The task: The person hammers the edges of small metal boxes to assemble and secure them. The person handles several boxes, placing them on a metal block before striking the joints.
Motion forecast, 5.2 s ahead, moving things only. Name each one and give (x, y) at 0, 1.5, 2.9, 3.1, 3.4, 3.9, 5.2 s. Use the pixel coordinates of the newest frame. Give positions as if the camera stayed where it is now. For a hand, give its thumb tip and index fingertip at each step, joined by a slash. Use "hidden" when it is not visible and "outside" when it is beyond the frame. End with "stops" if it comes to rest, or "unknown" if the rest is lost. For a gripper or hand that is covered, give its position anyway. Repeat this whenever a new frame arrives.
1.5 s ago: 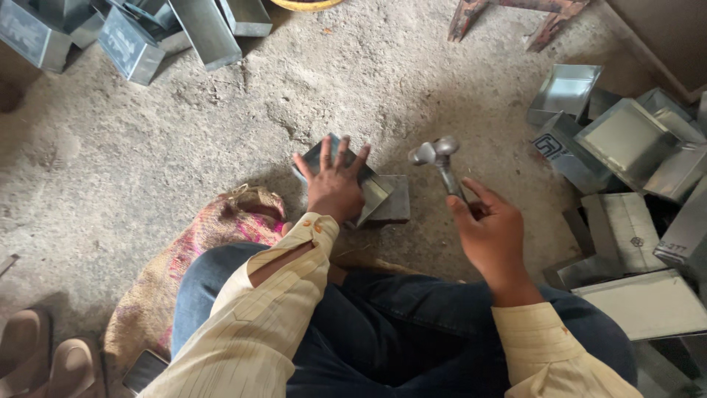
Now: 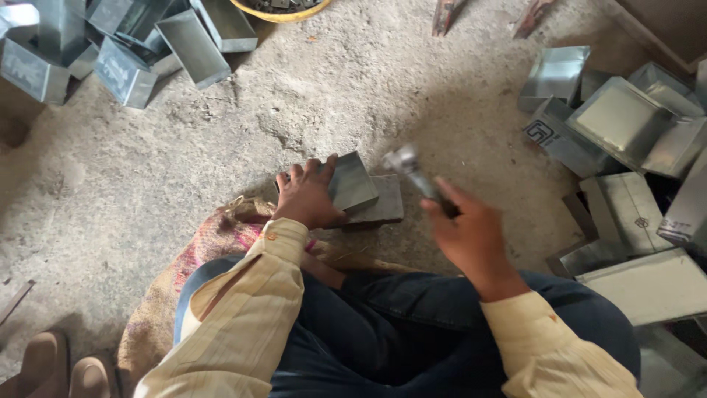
ball-peen hammer: (422, 184) (495, 146) (444, 223) (425, 219) (413, 218) (406, 239) (406, 239)
small sheet-metal box: (342, 186) (370, 173) (360, 188) (299, 114) outside hidden hidden
small cream-sided metal box: (643, 287) (643, 287) hidden hidden hidden hidden (667, 277)
left hand: (346, 222)/(334, 153) (352, 174)/(342, 146) (341, 172)/(304, 151) (240, 87)/(250, 81) (140, 21)/(188, 11) (341, 224)/(336, 208) (336, 221)/(329, 203)
right hand: (425, 204)/(438, 181) (498, 186)/(529, 143) (443, 220)/(456, 206) (426, 237)/(443, 202) (418, 235)/(437, 195) (527, 234)/(548, 204) (609, 299)/(591, 254)

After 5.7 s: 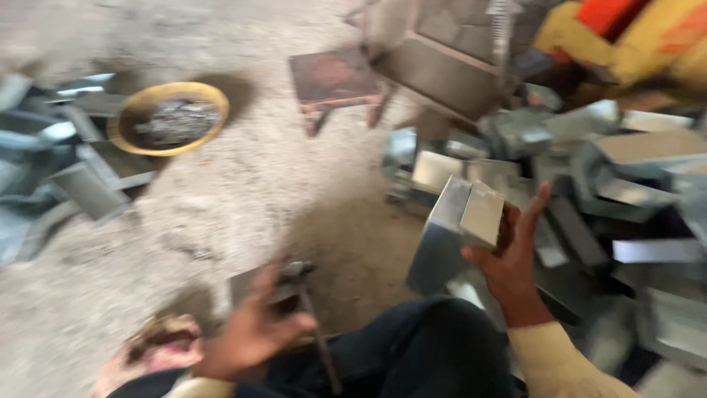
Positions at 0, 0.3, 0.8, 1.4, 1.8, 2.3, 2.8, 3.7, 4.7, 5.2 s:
ball-peen hammer: (312, 315) (312, 315) (312, 315) (312, 315) (311, 299) (302, 211) (262, 250) (280, 251) (307, 234) (270, 260)
small sheet-metal box: (440, 238) (343, 306) (193, 329) (234, 306) (246, 291) (235, 294) (234, 292) stops
small cream-sided metal box: (483, 218) (391, 294) (489, 256) hidden hidden hidden hidden hidden hidden hidden
left hand: (310, 323)/(281, 252) (361, 375)/(294, 253) (119, 331)/(168, 304) (188, 288)/(205, 298) (226, 266)/(230, 268) (252, 268)/(236, 248) (255, 276)/(239, 246) (259, 264)/(233, 246) (254, 271)/(222, 249) (255, 277)/(236, 248)
right hand: (465, 251)/(548, 189) (386, 340)/(456, 223) (471, 257)/(508, 198) (311, 290)/(333, 266) (312, 301)/(318, 307) (325, 244)/(340, 212) (297, 270)/(294, 245) (313, 271)/(317, 245) (329, 261)/(335, 237) (297, 283)/(301, 260)

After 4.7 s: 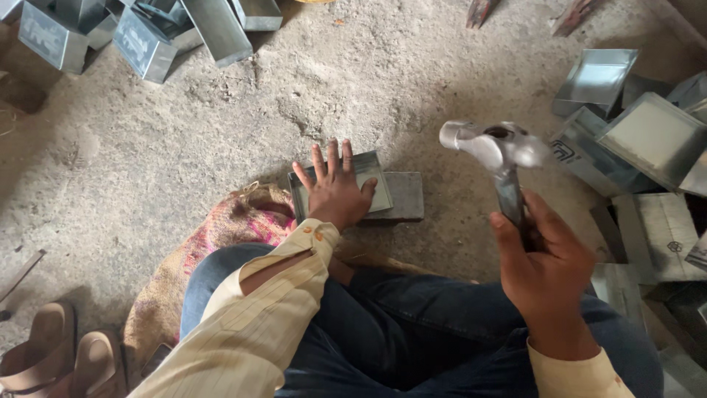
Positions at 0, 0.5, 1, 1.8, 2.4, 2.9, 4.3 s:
ball-peen hammer: (507, 188) (436, 200) (435, 183) (405, 187) (470, 196) (510, 165) (479, 175)
small sheet-metal box: (342, 188) (343, 188) (349, 192) (350, 188) (361, 189) (366, 185) (360, 168)
left hand: (374, 179)/(344, 140) (373, 186)/(359, 144) (378, 191)/(370, 150) (379, 191)/(373, 152) (321, 150)/(286, 142) (321, 181)/(318, 176) (331, 164)/(321, 148)
right hand: (494, 220)/(515, 191) (437, 227)/(450, 200) (435, 210)/(448, 186) (417, 209)/(425, 181) (458, 206)/(457, 205) (490, 204)/(508, 176) (476, 223)/(492, 176)

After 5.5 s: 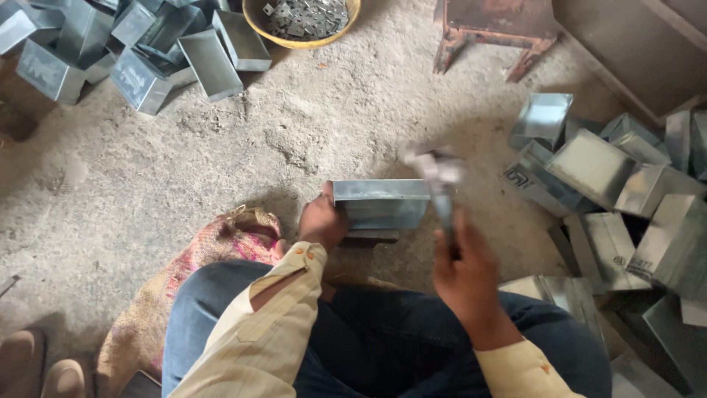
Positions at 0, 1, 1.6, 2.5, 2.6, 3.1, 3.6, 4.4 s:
ball-peen hammer: (443, 205) (439, 178) (374, 196) (395, 200) (408, 193) (389, 227) (415, 221) (421, 198)
small sheet-metal box: (380, 203) (392, 208) (395, 207) (399, 203) (399, 204) (401, 204) (390, 204) (400, 204)
left hand: (340, 208)/(332, 190) (339, 211)/(343, 198) (350, 211)/(353, 199) stops
right hand: (443, 230)/(460, 202) (428, 222)/(452, 192) (391, 229)/(402, 192) (405, 245)/(413, 213) (409, 244)/(419, 212) (403, 259)/(408, 226) (410, 249)/(422, 218) (415, 238)/(431, 206)

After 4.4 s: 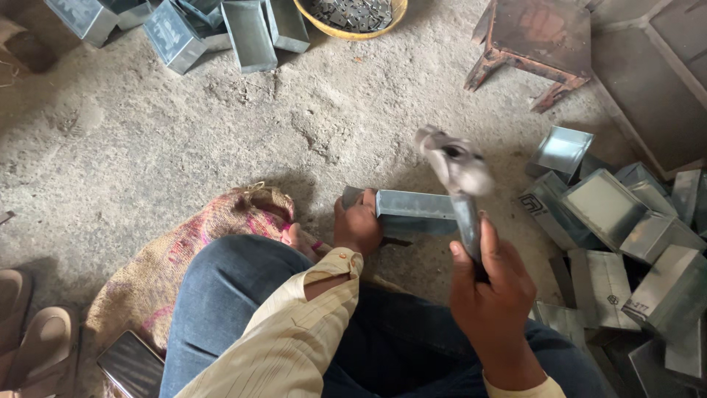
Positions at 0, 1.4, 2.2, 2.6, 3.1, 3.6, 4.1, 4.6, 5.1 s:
ball-peen hammer: (465, 210) (509, 237) outside (573, 211) (495, 219) (538, 222) (438, 198) (485, 238) (513, 247)
small sheet-metal box: (420, 212) (401, 242) (393, 210) (395, 211) (397, 215) (430, 224) (424, 218) (425, 214) (404, 212)
left hand: (373, 216)/(373, 197) (381, 208)/(383, 196) (390, 203)/(401, 188) (385, 204)/(398, 192) (388, 211)/(404, 191) (381, 214)/(382, 186) (384, 214)/(382, 192) (396, 198)/(404, 177) (410, 191)/(415, 187)
right hand: (453, 249)/(476, 219) (497, 254)/(505, 237) (586, 265)/(579, 256) (538, 232)/(565, 200) (485, 231)/(503, 204) (526, 239)/(554, 211) (438, 219)/(455, 188) (477, 255)/(501, 231) (502, 252)/(506, 234)

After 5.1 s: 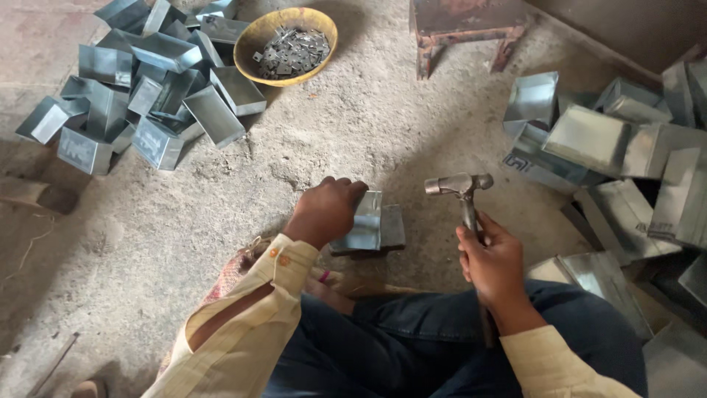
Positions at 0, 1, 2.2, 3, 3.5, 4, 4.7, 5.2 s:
ball-peen hammer: (471, 221) (439, 232) (417, 212) (414, 232) (404, 230) (422, 235) (444, 236) (387, 214)
small sheet-metal box: (357, 221) (353, 229) (341, 240) (345, 203) (342, 198) (344, 198) (333, 233) (333, 235)
left hand: (353, 201)/(361, 195) (359, 241)/(328, 184) (347, 237)/(321, 189) (356, 242)/(315, 178) (352, 240)/(312, 179) (352, 237)/(313, 174) (355, 263)/(340, 200) (354, 268)/(345, 205)
right hand: (459, 229)/(462, 210) (431, 241)/(439, 223) (416, 227)/(430, 198) (413, 247)/(426, 217) (404, 248)/(416, 220) (421, 247)/(429, 235) (437, 234)/(439, 238) (395, 233)/(395, 206)

